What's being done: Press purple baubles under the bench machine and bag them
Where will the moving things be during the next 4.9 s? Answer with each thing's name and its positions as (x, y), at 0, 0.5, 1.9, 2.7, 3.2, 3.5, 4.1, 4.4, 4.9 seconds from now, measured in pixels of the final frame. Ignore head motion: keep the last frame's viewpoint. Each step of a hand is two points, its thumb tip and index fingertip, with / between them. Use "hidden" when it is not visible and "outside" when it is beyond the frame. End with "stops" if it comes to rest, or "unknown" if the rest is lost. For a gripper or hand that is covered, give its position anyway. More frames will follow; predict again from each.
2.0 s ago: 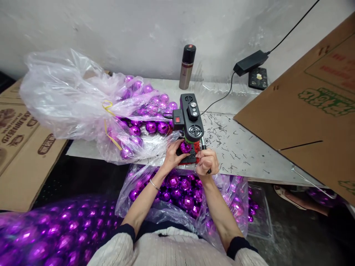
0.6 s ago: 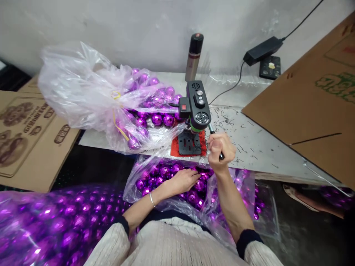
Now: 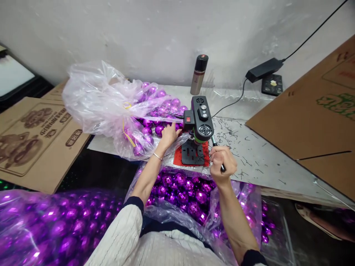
purple faceted bauble: (171, 130) (180, 151) (194, 148) (190, 150) hidden hidden hidden hidden hidden
purple faceted bauble: (159, 130) (159, 130) (159, 130) (159, 130) (159, 130) (163, 129) (190, 145) stops
left hand: (180, 131)/(175, 124) (181, 151)/(177, 145) (198, 156)/(192, 142) (195, 157)/(187, 142) (165, 139)/(163, 132) (167, 132)/(163, 124) (192, 151)/(187, 142) (192, 151)/(187, 141) (192, 154)/(188, 143)
right hand: (215, 153)/(209, 163) (216, 152)/(209, 160) (214, 161)/(206, 164) (219, 150)/(211, 160) (216, 154)/(209, 163) (216, 154)/(209, 163) (220, 147)/(212, 158) stops

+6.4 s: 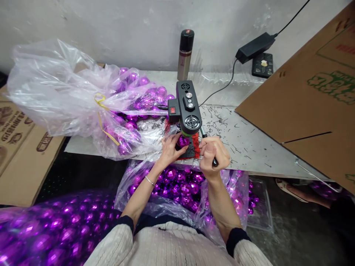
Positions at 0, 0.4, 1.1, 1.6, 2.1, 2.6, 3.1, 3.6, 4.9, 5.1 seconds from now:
purple faceted bauble: hidden hidden hidden hidden (162, 124) (163, 124) (173, 141) (170, 141) (166, 143) (170, 141)
black-handled press lever: (212, 156) (209, 158) (200, 160) (210, 158) (208, 157) (208, 158) (209, 158) (214, 155) stops
left hand: (186, 146)/(182, 134) (187, 147)/(182, 134) (188, 147)/(182, 134) (179, 179)/(180, 163) (166, 125)/(167, 121) (168, 126)/(164, 116) (176, 145)/(172, 134) (174, 146)/(168, 134) (159, 140)/(169, 143) (169, 141)/(167, 136)
right hand: (206, 145)/(199, 156) (204, 149)/(197, 158) (198, 157)/(194, 160) (207, 147)/(199, 156) (205, 149)/(197, 158) (203, 149)/(197, 159) (204, 147)/(197, 158) (208, 142)/(200, 154) stops

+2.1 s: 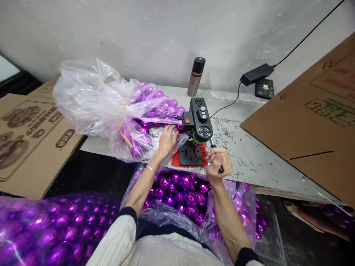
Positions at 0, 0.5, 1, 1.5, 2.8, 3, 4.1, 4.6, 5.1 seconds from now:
purple faceted bauble: (173, 132) (174, 131) (182, 148) (179, 148) (175, 149) (179, 148) (186, 143) stops
black-handled press lever: (219, 163) (219, 164) (220, 164) (225, 160) (226, 158) (226, 160) stops
left hand: (177, 133)/(177, 129) (179, 134)/(175, 125) (185, 152)/(181, 142) (182, 153)/(178, 141) (170, 146)/(178, 150) (179, 148)/(177, 143) (190, 149)/(183, 137) stops
right hand: (216, 155)/(208, 164) (215, 155)/(208, 164) (215, 154)/(208, 163) (220, 148)/(212, 159) (221, 146)/(212, 155) (222, 147)/(212, 157) (221, 149)/(211, 158) stops

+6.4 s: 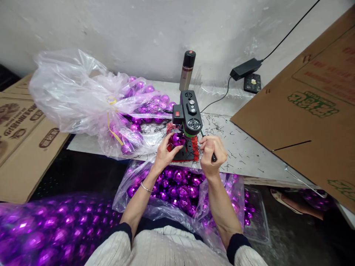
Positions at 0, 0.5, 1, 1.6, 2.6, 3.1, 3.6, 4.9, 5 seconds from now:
purple faceted bauble: (177, 140) (178, 140) (178, 139) (178, 140) (165, 146) (179, 141) (179, 140) (193, 168) (214, 171)
left hand: (182, 145)/(175, 132) (182, 146)/(175, 133) (182, 144)/(175, 132) (182, 145)/(175, 133) (168, 150)/(161, 140) (183, 147)/(175, 134) (183, 146)/(175, 133) (187, 167)/(192, 166) (181, 164)/(185, 161)
right hand: (208, 142)/(200, 151) (208, 141)/(200, 152) (209, 142)/(200, 151) (208, 142)/(199, 152) (208, 142)/(200, 152) (209, 142)/(199, 151) (209, 142)/(199, 151) (190, 176)/(197, 161) (214, 178)/(224, 167)

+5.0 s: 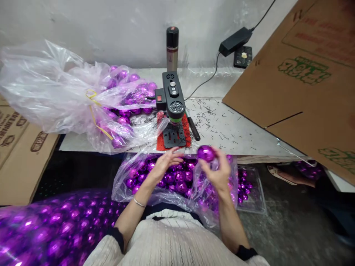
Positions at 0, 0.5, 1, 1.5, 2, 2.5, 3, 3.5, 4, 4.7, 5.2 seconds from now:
purple faceted bauble: hidden hidden hidden (155, 111) (149, 129) (159, 142) (170, 131) (174, 130) stops
black-handled press lever: (194, 129) (194, 129) (194, 129) (194, 129) (194, 129) (194, 129) (194, 129) (194, 129) (194, 138) (192, 141) (191, 141)
left hand: (170, 150)/(177, 148) (135, 125)/(134, 123) (137, 121)/(136, 112) (157, 116)/(156, 111) (147, 127)/(150, 124) (162, 144)/(161, 135) (172, 135)/(167, 127) (180, 134)/(173, 125) stops
right hand: (206, 160)/(215, 148) (261, 184)/(248, 184) unknown

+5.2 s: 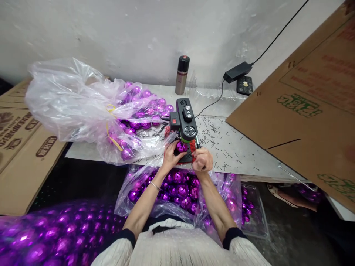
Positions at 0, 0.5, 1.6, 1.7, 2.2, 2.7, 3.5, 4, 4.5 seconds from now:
purple faceted bauble: (182, 146) (170, 172) hidden hidden hidden hidden hidden hidden hidden
purple faceted bauble: hidden hidden (162, 142) (166, 145) (176, 145) (182, 147) (182, 149) (182, 147) (181, 146)
black-handled press lever: (202, 161) (206, 158) (209, 155) (211, 153) (210, 155) (208, 156) (202, 161) (201, 161) (211, 153)
left hand: (187, 152)/(181, 141) (171, 176)/(170, 162) (158, 138)/(159, 135) (162, 141)/(165, 141) (179, 148)/(172, 141) (186, 154)/(181, 141) stops
right hand: (200, 158)/(194, 161) (204, 150)/(197, 159) (205, 146)/(198, 157) (207, 143)/(199, 155) (205, 144)/(199, 155) (203, 147)/(198, 157) (200, 159)/(193, 162) (200, 160)/(193, 162) (206, 144)/(198, 153)

